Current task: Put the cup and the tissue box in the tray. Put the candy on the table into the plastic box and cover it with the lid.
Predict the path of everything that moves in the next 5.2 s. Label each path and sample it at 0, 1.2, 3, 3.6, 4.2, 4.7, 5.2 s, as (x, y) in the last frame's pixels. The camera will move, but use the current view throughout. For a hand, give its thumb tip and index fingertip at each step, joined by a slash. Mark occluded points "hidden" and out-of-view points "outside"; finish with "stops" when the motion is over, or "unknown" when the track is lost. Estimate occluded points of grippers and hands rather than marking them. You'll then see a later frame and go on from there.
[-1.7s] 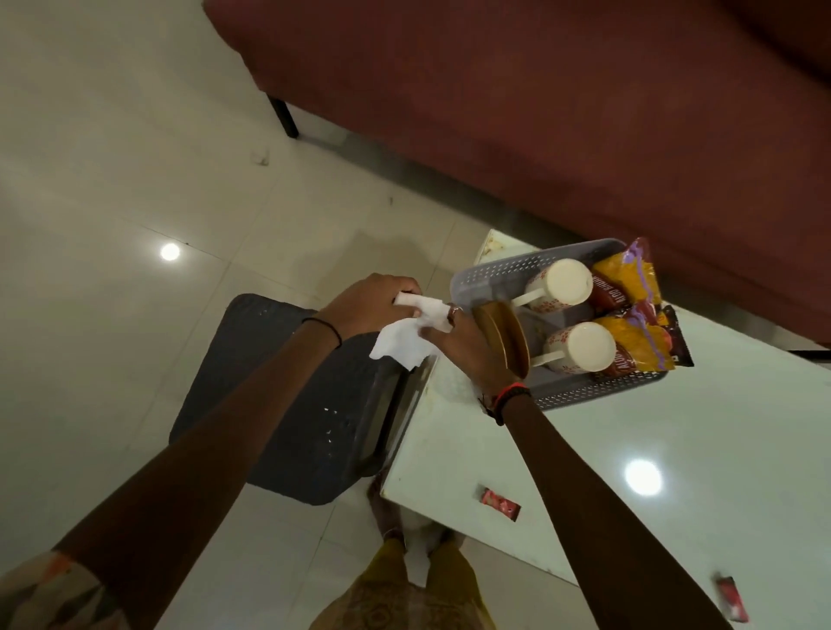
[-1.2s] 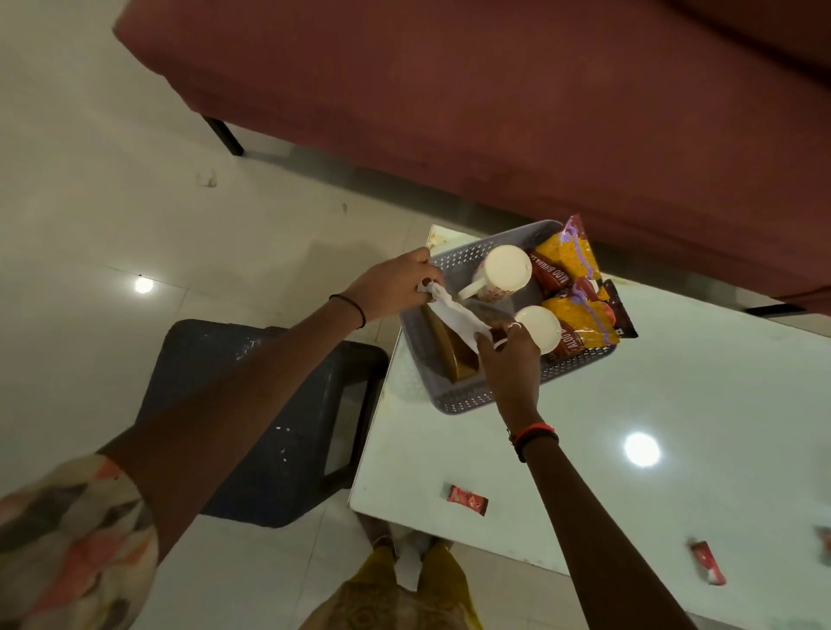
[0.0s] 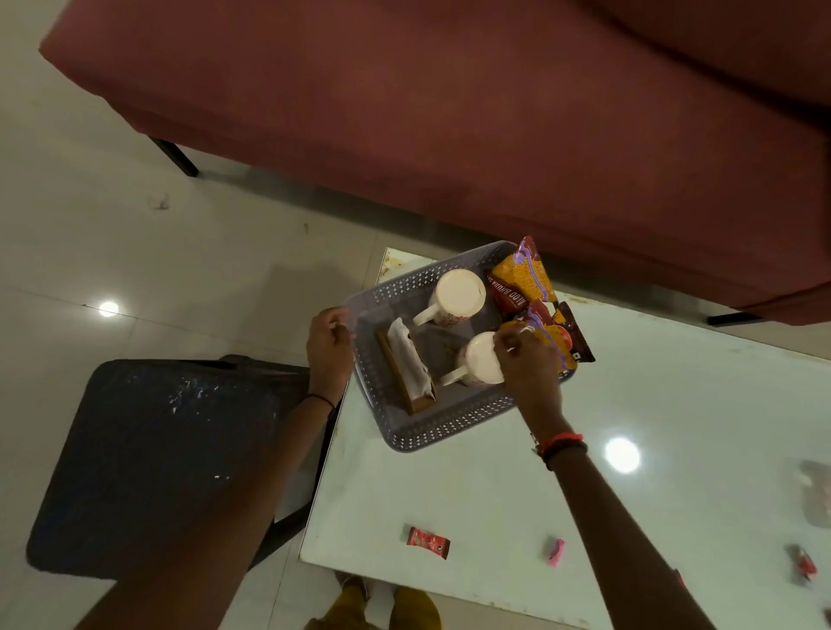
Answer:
white tissue paper: (409, 359) (410, 367) (622, 507) (595, 422) (589, 399) (621, 411) (621, 411)
gray perforated plastic tray: (457, 346) (461, 355) (659, 511) (626, 425) (620, 403) (651, 415) (672, 425)
left hand: (342, 325)/(351, 319) (378, 375)/(371, 359) (603, 504)/(580, 466) (578, 422)/(568, 389) (570, 398)/(564, 368) (618, 426)/(599, 398) (805, 559)/(808, 534)
right hand: (500, 337)/(499, 337) (564, 324)/(569, 332) outside (780, 468)/(761, 464) (777, 444)/(758, 438) outside/(810, 494) outside

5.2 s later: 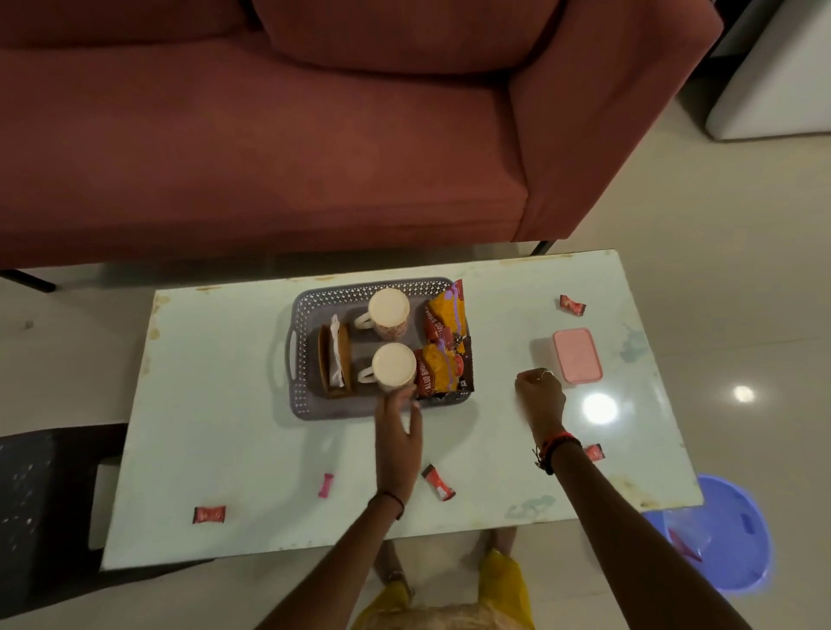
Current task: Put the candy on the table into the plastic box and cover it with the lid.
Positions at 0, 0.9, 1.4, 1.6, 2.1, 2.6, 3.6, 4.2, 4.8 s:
pink plastic lid: (578, 356) (577, 355) (577, 356) (578, 355) (581, 357) (507, 331) (496, 339) stops
red wrapped candy: (544, 426) (544, 426) (544, 426) (544, 426) (544, 426) (544, 426) (547, 433) (564, 399) (581, 366)
red wrapped candy: (593, 452) (593, 452) (593, 452) (593, 452) (593, 452) (593, 452) (580, 460) (589, 445) (609, 379)
left hand: (416, 405)/(415, 385) (591, 390)/(563, 325) (588, 388)/(567, 318) (588, 388)/(569, 316) (581, 390)/(546, 325) (528, 421)/(493, 389) (535, 426)/(559, 418) (563, 396)/(565, 386) (581, 360)/(574, 344)
right hand: (527, 384)/(520, 385) (584, 351)/(588, 323) (583, 351)/(584, 328) (584, 348)/(586, 319) (597, 338)/(596, 334) (527, 340)/(525, 335) (599, 481)/(593, 465) (596, 442)/(594, 443) (633, 373)/(626, 369)

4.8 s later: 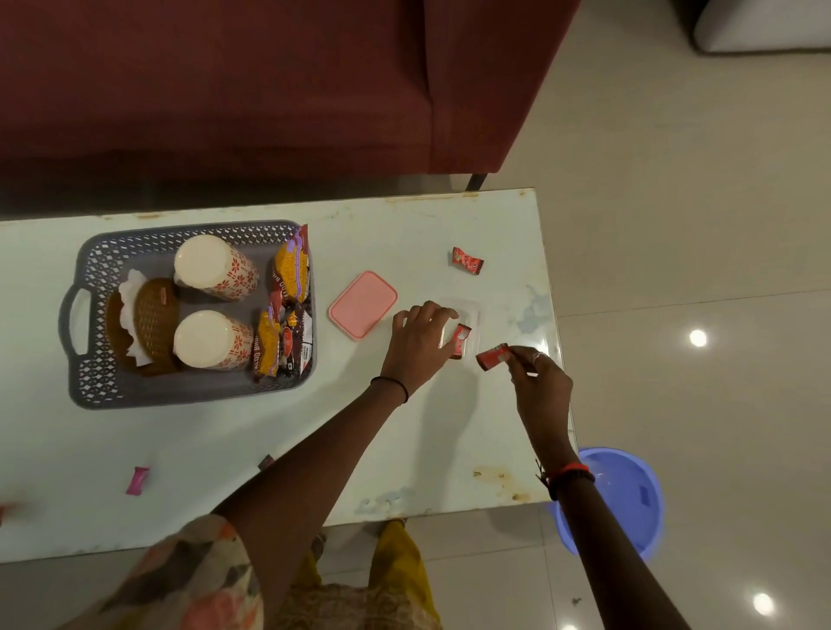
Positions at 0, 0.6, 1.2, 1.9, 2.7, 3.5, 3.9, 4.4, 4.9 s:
red wrapped candy: (460, 340) (443, 332) stops
red wrapped candy: (493, 356) (462, 347) stops
red wrapped candy: (466, 261) (465, 260) (462, 261) (455, 324) (460, 334) stops
red wrapped candy: (267, 462) (267, 462) (267, 462) (267, 462) (245, 462) hidden hidden hidden hidden
red wrapped candy: outside outside outside outside outside outside outside (80, 467) (256, 411)
pink wrapped candy: (138, 481) (138, 481) (138, 481) (138, 481) (138, 481) (138, 481) (136, 487) (210, 451) (413, 391)
left hand: (454, 335)/(451, 314) (395, 375)/(397, 359) (382, 391)/(383, 375) (327, 429)/(329, 416) (76, 514)/(82, 499) outside (10, 483)/(3, 476) (91, 456)/(77, 444) (271, 402)/(259, 387)
right hand: (510, 354)/(504, 349) (490, 269)/(482, 269) (475, 271)/(463, 268) (442, 323)/(443, 318) (255, 467)/(250, 449) (144, 481)/(143, 470) (128, 486)/(128, 470) (199, 452)/(206, 456) (411, 383)/(413, 396)

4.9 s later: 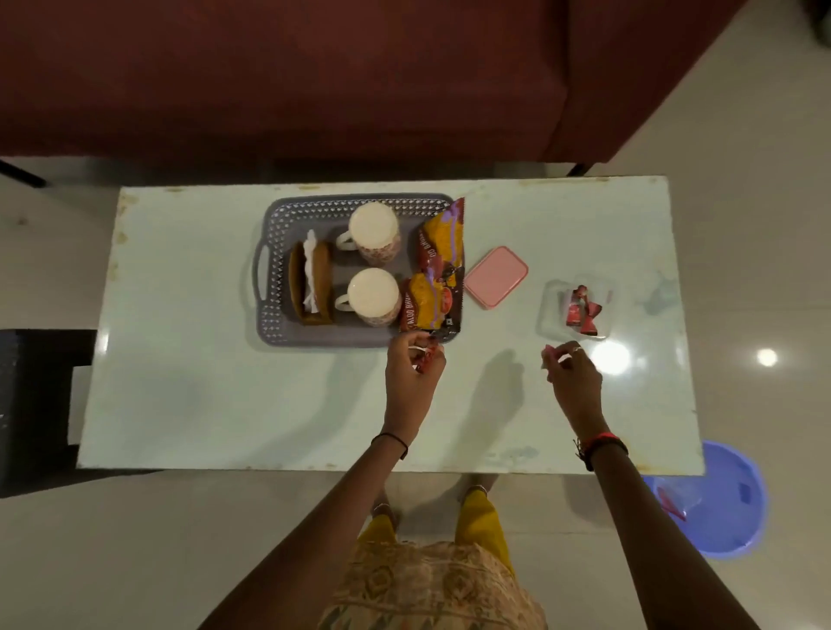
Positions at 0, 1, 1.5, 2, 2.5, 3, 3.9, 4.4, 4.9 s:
pink plastic lid: (495, 277) (495, 277) (495, 277) (495, 277) (511, 264) (526, 257) (624, 281) (598, 301) (594, 303)
red wrapped candy: hidden (623, 291) (598, 307) (598, 307) (598, 307) hidden hidden hidden hidden
red wrapped candy: (427, 356) (535, 305) (554, 299) (602, 303) (584, 293) (584, 293) hidden hidden hidden
pink wrapped candy: (549, 356) (573, 323) (573, 323) (573, 323) (573, 323) (573, 323) hidden hidden hidden
left hand: (444, 348)/(434, 334) (547, 303)/(537, 292) (566, 304)/(558, 292) (614, 305)/(599, 292) (522, 277)/(493, 243) (546, 259)/(513, 223) (619, 252)/(619, 240) (587, 312)/(559, 287) (576, 321)/(575, 266)
right hand: (553, 347)/(554, 359) (622, 296)/(622, 284) (634, 298)/(626, 283) (644, 300)/(637, 289) (630, 290)/(618, 279) (614, 271)/(609, 254) (636, 293)/(642, 292) (617, 313)/(615, 317) (620, 317)/(615, 312)

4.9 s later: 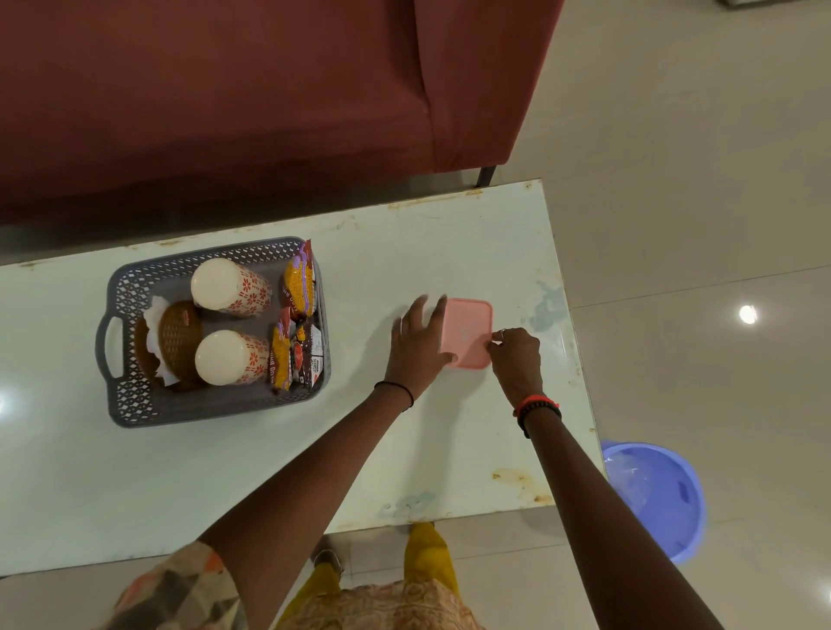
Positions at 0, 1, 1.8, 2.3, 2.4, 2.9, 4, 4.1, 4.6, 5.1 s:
pink plastic lid: (466, 333) (469, 334) (465, 344) (466, 342) (463, 342) (469, 344) (425, 324) (410, 321) (351, 311) (346, 312)
clear plastic box: (464, 338) (466, 339) (464, 348) (464, 346) (460, 346) (467, 348) (425, 328) (410, 325) (351, 315) (346, 318)
left hand: (450, 355)/(441, 297) (456, 364)/(456, 301) (445, 361)/(442, 372) (443, 363)/(436, 343) (438, 361)/(432, 313) (442, 354)/(454, 303) (416, 358)/(415, 360) (402, 355)/(401, 356) (363, 345)/(364, 343) (371, 369)/(374, 368)
right hand: (495, 343)/(496, 336) (485, 363)/(493, 360) (483, 384)/(490, 375) (485, 375)/(491, 370) (480, 358)/(490, 354) (493, 319)/(487, 319) (456, 341)/(455, 328) (440, 334)/(437, 321) (386, 322)/(382, 310) (385, 326)/(390, 325)

